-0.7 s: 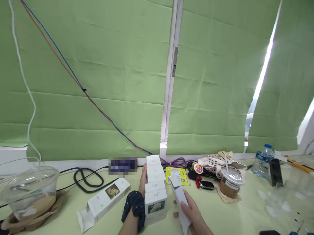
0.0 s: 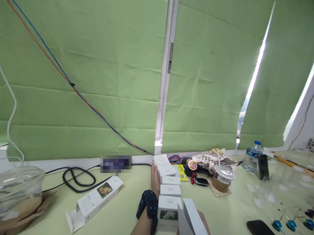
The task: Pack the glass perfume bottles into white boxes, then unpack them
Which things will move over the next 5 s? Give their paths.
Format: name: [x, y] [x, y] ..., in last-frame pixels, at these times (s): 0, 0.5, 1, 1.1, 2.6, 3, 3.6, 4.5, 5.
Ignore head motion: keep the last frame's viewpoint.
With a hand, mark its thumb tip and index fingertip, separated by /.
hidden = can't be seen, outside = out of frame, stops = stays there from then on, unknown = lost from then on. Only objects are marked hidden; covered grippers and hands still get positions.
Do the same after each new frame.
plain white inner box: [177, 211] [179, 216] [181, 215] [181, 218] [141, 193] stops
row of white perfume cartons: hidden hidden [172, 171] [172, 183] stops

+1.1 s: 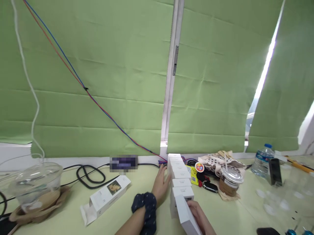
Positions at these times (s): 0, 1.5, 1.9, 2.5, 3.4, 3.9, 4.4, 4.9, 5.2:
plain white inner box: [187, 217] [148, 190] stops
white carton with white flower picture: [183, 197] [183, 197] [183, 197] [183, 197] [183, 197] [182, 201] [181, 198] [158, 219] [158, 213]
right hand: [193, 230]/[183, 207] outside outside outside/[159, 230] outside [179, 204]/[180, 189] [190, 213]/[179, 202] [166, 228]/[175, 213] [166, 227]/[176, 210]

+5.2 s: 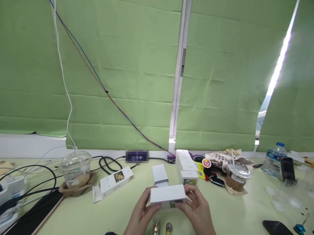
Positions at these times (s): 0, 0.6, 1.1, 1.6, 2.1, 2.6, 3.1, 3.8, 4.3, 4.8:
white carton with white flower picture: [168, 196] [163, 209] [161, 225] [166, 211] [166, 211] [168, 209] [167, 211] [168, 208] [157, 204] [131, 190]
plain white inner box: hidden hidden hidden hidden hidden hidden hidden hidden [181, 215] [173, 210]
left hand: [159, 202]/[160, 189] [157, 213]/[157, 205] outside/[147, 223] [154, 202]/[150, 198] [151, 200]/[151, 200] [152, 202]/[152, 198] [152, 207]/[155, 198] [158, 205]/[158, 205] [148, 189]/[147, 192] unknown
right hand: [176, 203]/[184, 192] [171, 219]/[178, 205] outside/[178, 225] [171, 212]/[179, 208] [172, 206]/[175, 204] [173, 206]/[175, 201] [173, 206]/[175, 201] [177, 197]/[176, 194] [173, 201]/[172, 196] [174, 200]/[176, 198]

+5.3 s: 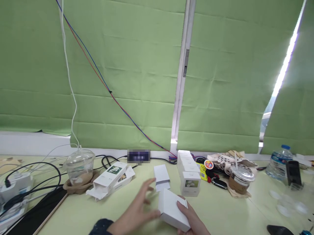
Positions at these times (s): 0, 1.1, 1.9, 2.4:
plain white inner box: [175, 210] [149, 178] [167, 169] [167, 169]
round glass perfume bottle with silver cap: hidden [176, 201] [169, 204] [162, 208]
left hand: [154, 206]/[153, 180] [148, 179]/[137, 170] [173, 205]/[171, 203] [166, 213]/[163, 205]
right hand: [176, 199]/[175, 196] [179, 194]/[178, 203] [178, 195]/[181, 205] [177, 205]/[180, 205]

